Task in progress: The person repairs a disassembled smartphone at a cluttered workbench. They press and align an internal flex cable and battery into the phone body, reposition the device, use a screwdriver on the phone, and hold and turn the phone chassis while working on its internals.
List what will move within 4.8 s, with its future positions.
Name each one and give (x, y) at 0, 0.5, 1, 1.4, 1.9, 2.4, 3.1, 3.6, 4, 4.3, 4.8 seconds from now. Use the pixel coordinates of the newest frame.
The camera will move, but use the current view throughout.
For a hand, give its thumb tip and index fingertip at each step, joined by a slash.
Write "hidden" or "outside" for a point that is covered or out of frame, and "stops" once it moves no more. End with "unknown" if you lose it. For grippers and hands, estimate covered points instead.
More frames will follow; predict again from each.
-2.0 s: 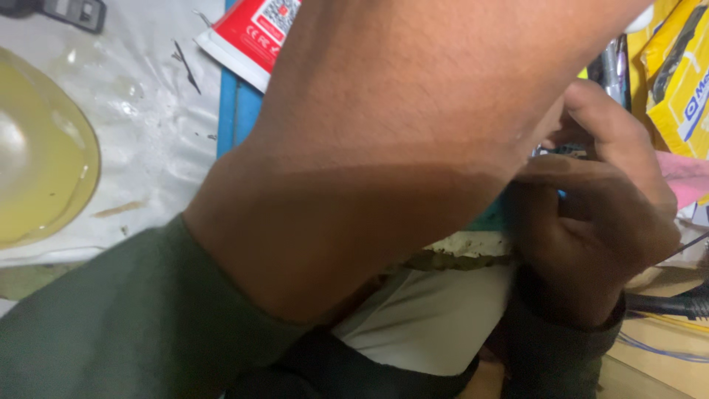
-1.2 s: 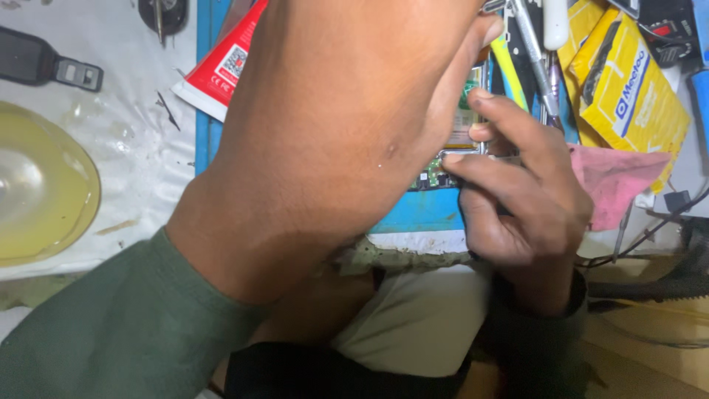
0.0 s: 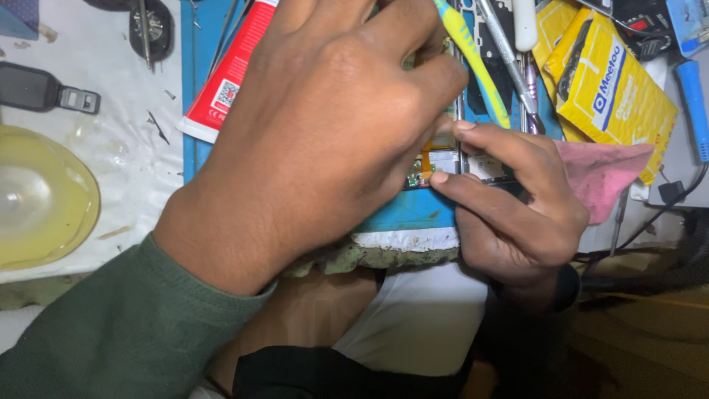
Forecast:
left hand: (403, 110)/(418, 92) (398, 137)/(396, 104) (406, 129)/(402, 89) (385, 121)/(404, 83) (408, 140)/(411, 105) (415, 146)/(411, 102) (411, 156)/(421, 107) (401, 159)/(419, 115) (374, 214)/(388, 164) (372, 215)/(381, 171) (383, 212)/(399, 158)
right hand: (455, 181)/(444, 169) (434, 186)/(434, 159) (414, 187)/(419, 153) (408, 189)/(426, 149) (469, 176)/(447, 164) (454, 184)/(432, 174) (468, 180)/(457, 168) (448, 196)/(432, 170) (445, 185)/(431, 164) (438, 192)/(406, 160) (472, 181)/(450, 149)

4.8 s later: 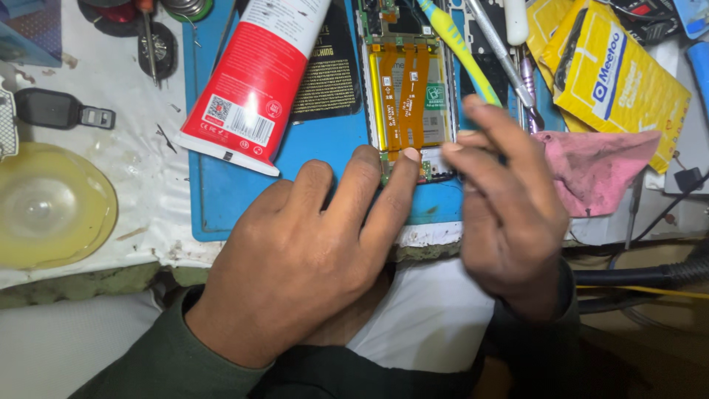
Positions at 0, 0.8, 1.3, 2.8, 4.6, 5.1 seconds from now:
left hand: (379, 208)/(392, 155) (398, 198)/(381, 147) (397, 212)/(384, 165) outside unknown
right hand: (470, 174)/(444, 145) (440, 169)/(423, 156) (462, 186)/(444, 168) (379, 370)/(368, 363) (364, 194)/(485, 67) (366, 219)/(449, 151)

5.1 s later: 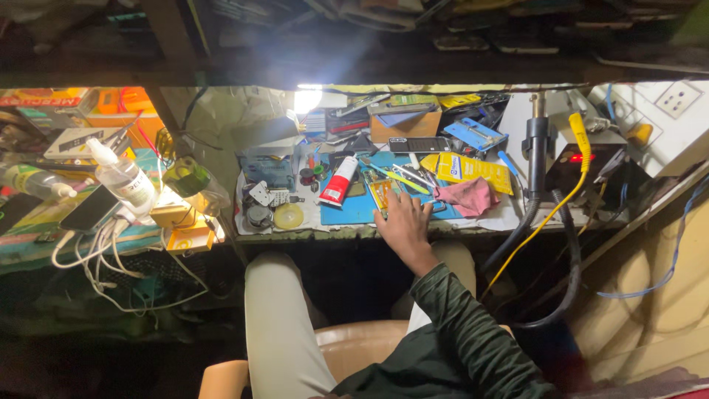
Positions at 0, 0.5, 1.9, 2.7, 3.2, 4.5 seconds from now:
opened smartphone with orange flex cables: (382, 193) (381, 188) (409, 217) (383, 269) stops
silver and black phone midframe: (427, 195) (427, 195) (427, 195) (413, 179) (411, 148) (402, 235)
yellow and blue toothbrush: (399, 178) (399, 178) (399, 178) (399, 178) (393, 170) (371, 180)
left hand: outside outside (392, 212)/(407, 207) (373, 255)/(378, 242) (381, 259)/(383, 242) (352, 257)/(383, 246)
right hand: (371, 209)/(387, 184) (370, 202)/(392, 167) (408, 233)/(429, 200) (414, 205)/(421, 192) (417, 171)/(424, 167) (420, 266)/(425, 256)

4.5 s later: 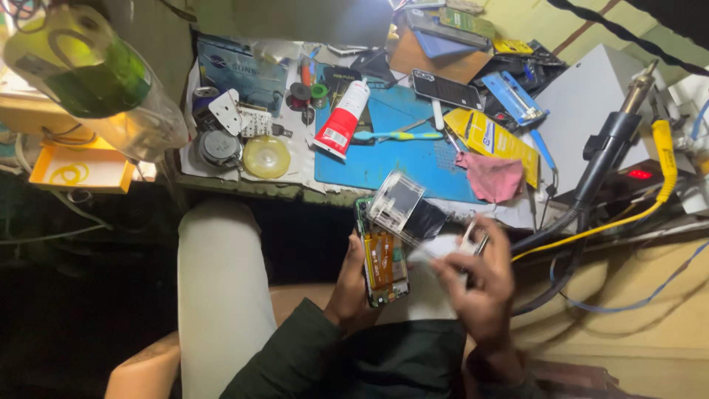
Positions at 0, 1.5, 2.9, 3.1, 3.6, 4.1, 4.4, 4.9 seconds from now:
opened smartphone with orange flex cables: (383, 253) (392, 253) (396, 249) (397, 250) (392, 254) (377, 249) (372, 251) (352, 269)
silver and black phone midframe: (414, 216) (435, 239) (401, 247) (401, 249) (392, 254) (377, 249) (373, 251) (353, 269)
left hand: (351, 235)/(389, 225) (366, 243)/(393, 220) (397, 272)/(384, 212) (396, 270)/(385, 212) (369, 245)/(393, 226) (350, 236)/(375, 215) (346, 238)/(372, 221) (317, 246)/(341, 245)
right hand: (436, 265)/(447, 256) (445, 280)/(443, 246) (398, 299)/(421, 252) (396, 298)/(422, 250) (386, 297)/(423, 251) (422, 274)/(402, 268) (420, 280)/(397, 271) (390, 311)/(391, 285)

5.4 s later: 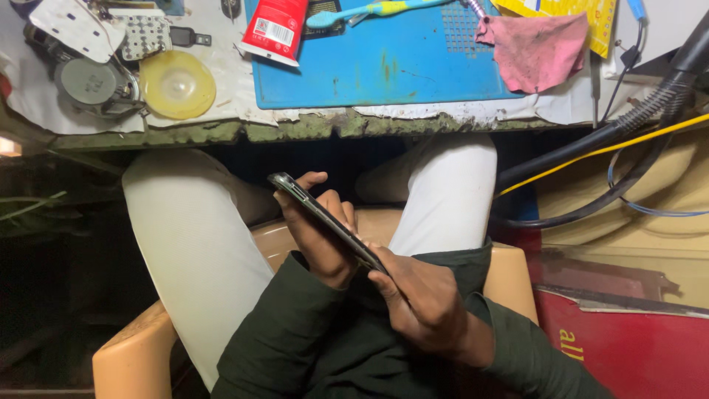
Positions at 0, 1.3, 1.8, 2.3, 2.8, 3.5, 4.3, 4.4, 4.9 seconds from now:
opened smartphone with orange flex cables: (330, 225) (368, 231) (394, 256) (418, 267) (440, 265) (440, 238) (443, 242) (444, 243) (447, 228)
silver and black phone midframe: (330, 225) (368, 231) (394, 256) (418, 267) (440, 265) (440, 238) (443, 242) (444, 243) (447, 228)
left hand: (276, 199)/(325, 176) (344, 230)/(376, 210) (384, 275)/(393, 238) (417, 285)/(400, 257) (432, 272)/(406, 263) (429, 249)/(417, 232) (415, 260)/(421, 237) (415, 260)/(424, 239) (401, 239)/(413, 223)
right hand: (371, 274)/(377, 246) (390, 267)/(400, 243) (414, 275)/(413, 251) (439, 282)/(431, 253) (433, 269)/(434, 242) (482, 245)/(457, 219) (508, 230)/(487, 227) (506, 233)/(487, 230) (522, 194)/(498, 203)

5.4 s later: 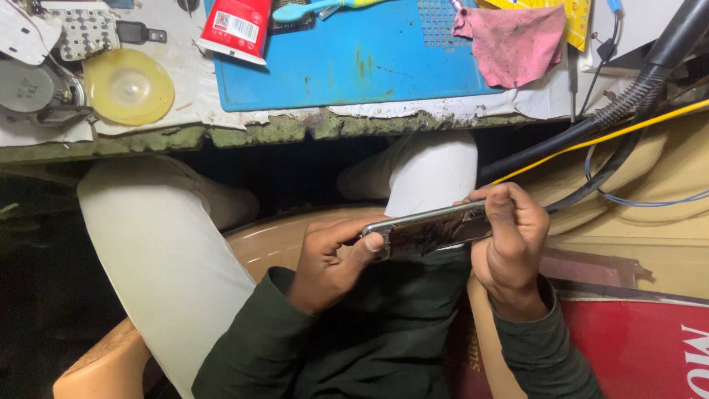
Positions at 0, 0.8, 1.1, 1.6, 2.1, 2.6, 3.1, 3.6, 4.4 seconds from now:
opened smartphone with orange flex cables: (429, 231) (417, 208) (409, 192) (415, 192) (388, 242) (395, 242) (394, 242) (386, 236) (327, 210)
silver and black phone midframe: (429, 231) (420, 208) (411, 192) (417, 190) (388, 238) (395, 240) (394, 240) (386, 234) (328, 207)
left hand: (380, 236)/(391, 223) (365, 226)/(375, 207) (357, 218)/(368, 197) (354, 216)/(377, 216) (393, 258)/(403, 250) (405, 257)/(416, 244) (408, 257)/(415, 248) (398, 250)/(405, 235) (324, 227)/(327, 179)
right hand: (503, 192)/(477, 200) (501, 177)/(460, 160) (490, 185)/(451, 175) (473, 193)/(461, 159) (429, 229)/(426, 180) (441, 198)/(424, 177) (430, 204)/(426, 182) (420, 198)/(420, 175) outside

